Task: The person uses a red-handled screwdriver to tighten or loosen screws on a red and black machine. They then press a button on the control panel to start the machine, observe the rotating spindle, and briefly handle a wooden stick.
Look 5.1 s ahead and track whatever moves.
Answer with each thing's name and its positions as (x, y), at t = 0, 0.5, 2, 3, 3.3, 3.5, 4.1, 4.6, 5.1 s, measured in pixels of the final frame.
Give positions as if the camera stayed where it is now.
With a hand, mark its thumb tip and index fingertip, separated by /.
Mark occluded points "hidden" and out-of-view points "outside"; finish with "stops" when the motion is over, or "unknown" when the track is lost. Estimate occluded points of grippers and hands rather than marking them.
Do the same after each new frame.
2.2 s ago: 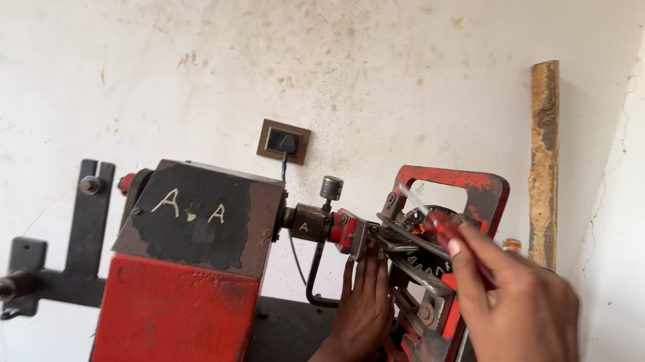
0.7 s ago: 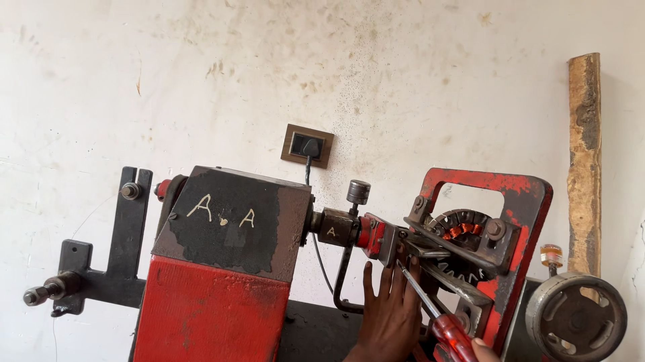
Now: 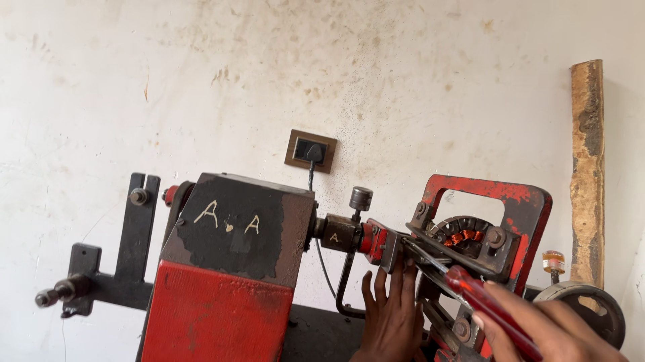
red-handled screwdriver: (466, 285) (460, 276) (454, 265) (468, 269) (459, 267) (469, 274) stops
left hand: (419, 305)/(407, 262) (410, 305)/(410, 263) (412, 306)/(414, 264) (431, 299)/(405, 253) (437, 285)/(405, 249) (431, 289)/(405, 246) (426, 286)/(405, 248) (436, 288)/(406, 246) (433, 290)/(405, 244)
right hand: (486, 321)/(494, 284) (479, 310)/(485, 281) (462, 288)/(487, 292) (493, 300)/(492, 272) (470, 287)/(485, 295) (480, 300)/(486, 304) (492, 313)/(483, 277) (496, 312)/(483, 277) (503, 306)/(475, 282)

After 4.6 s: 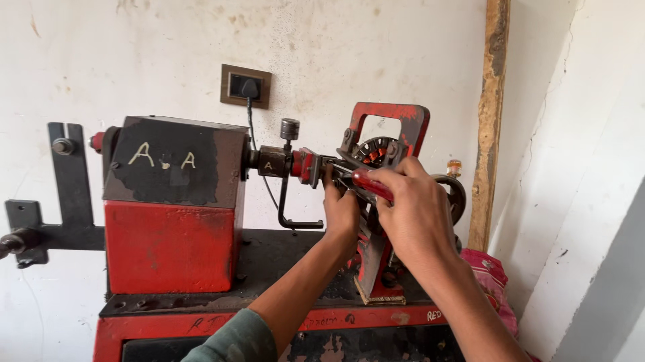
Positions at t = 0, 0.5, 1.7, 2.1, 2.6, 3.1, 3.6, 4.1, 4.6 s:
red-handled screwdriver: (364, 180) (361, 179) (350, 175) (363, 184) (363, 181) (357, 177) (361, 173) stops
left hand: (352, 195)/(330, 166) (351, 198)/(330, 165) (380, 180)/(345, 153) (378, 173)/(361, 179) (370, 182)/(362, 173) (366, 182)/(337, 151) (353, 188)/(326, 161) (351, 188)/(332, 165) (354, 197)/(331, 164)
right hand: (384, 202)/(376, 179) (386, 197)/(369, 183) (375, 188)/(368, 182) (368, 193)/(374, 189) (366, 194)/(373, 191) (386, 185)/(375, 173) (384, 192)/(377, 172) (384, 196)/(376, 174) (382, 198)/(380, 173)

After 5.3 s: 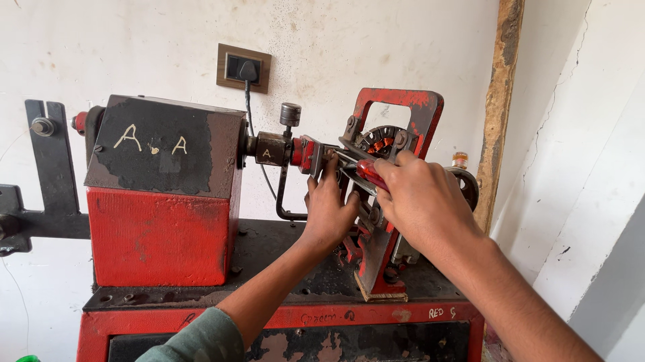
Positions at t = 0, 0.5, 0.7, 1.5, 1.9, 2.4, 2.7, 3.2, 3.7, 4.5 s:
left hand: (353, 197)/(333, 156) (354, 199)/(330, 156) (354, 200)/(329, 156) (355, 198)/(330, 155) (348, 198)/(327, 152) (345, 183)/(333, 151) (343, 173)/(335, 150) (338, 181)/(334, 149) stops
right hand: (383, 195)/(380, 166) (404, 175)/(382, 157) (408, 175)/(379, 154) (410, 168)/(378, 153) (404, 177)/(374, 155) (396, 173)/(374, 159) (396, 178)/(380, 166) (385, 189)/(388, 178) (387, 188)/(389, 180) (388, 183)/(394, 187)

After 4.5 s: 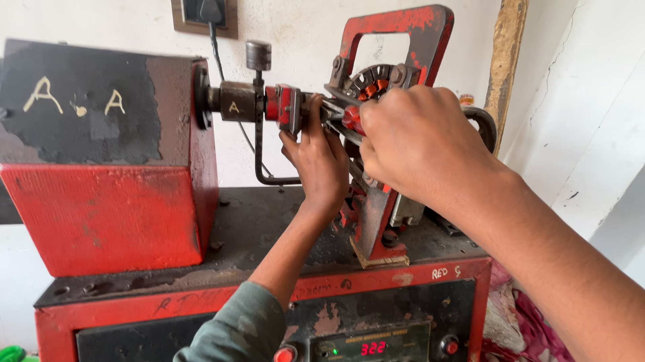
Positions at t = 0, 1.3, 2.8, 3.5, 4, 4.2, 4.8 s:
left hand: (325, 137)/(315, 96) (322, 139)/(313, 98) (315, 153)/(310, 99) (321, 160)/(309, 104) (336, 136)/(312, 100) (330, 124)/(315, 95) (327, 133)/(321, 92)
right hand: (383, 132)/(391, 137) (381, 134)/(397, 139) (378, 131)/(376, 115) (367, 131)/(367, 116) (363, 129)/(366, 120) (373, 130)/(368, 115) (375, 134)/(366, 116)

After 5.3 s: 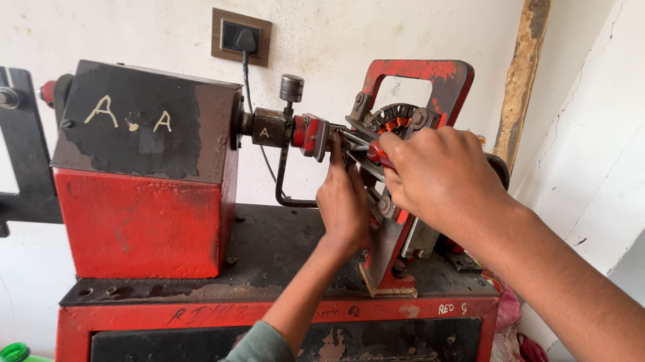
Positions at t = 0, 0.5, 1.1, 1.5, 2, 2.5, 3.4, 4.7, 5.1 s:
left hand: (350, 169)/(334, 136) (356, 170)/(369, 172) (358, 154)/(373, 159) (372, 145)/(388, 158) (363, 145)/(381, 156) (359, 142)/(379, 150) (358, 141)/(383, 158) stops
right hand: (391, 175)/(402, 163) (392, 176)/(407, 165) (396, 170)/(410, 172) (394, 164)/(414, 172) (405, 153)/(403, 146) (405, 166)/(406, 152) (397, 168)/(403, 149) (397, 166)/(402, 148) (402, 169)/(405, 151)

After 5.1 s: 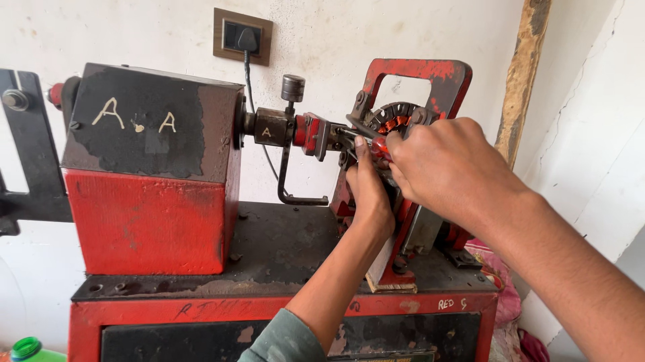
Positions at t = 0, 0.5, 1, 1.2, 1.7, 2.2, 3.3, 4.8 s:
right hand: (400, 168)/(404, 151) (403, 164)/(400, 147) (397, 165)/(404, 148) (402, 162)/(408, 149) (399, 171)/(400, 147) (400, 162)/(405, 146) (400, 163)/(406, 150) (396, 165)/(410, 163)

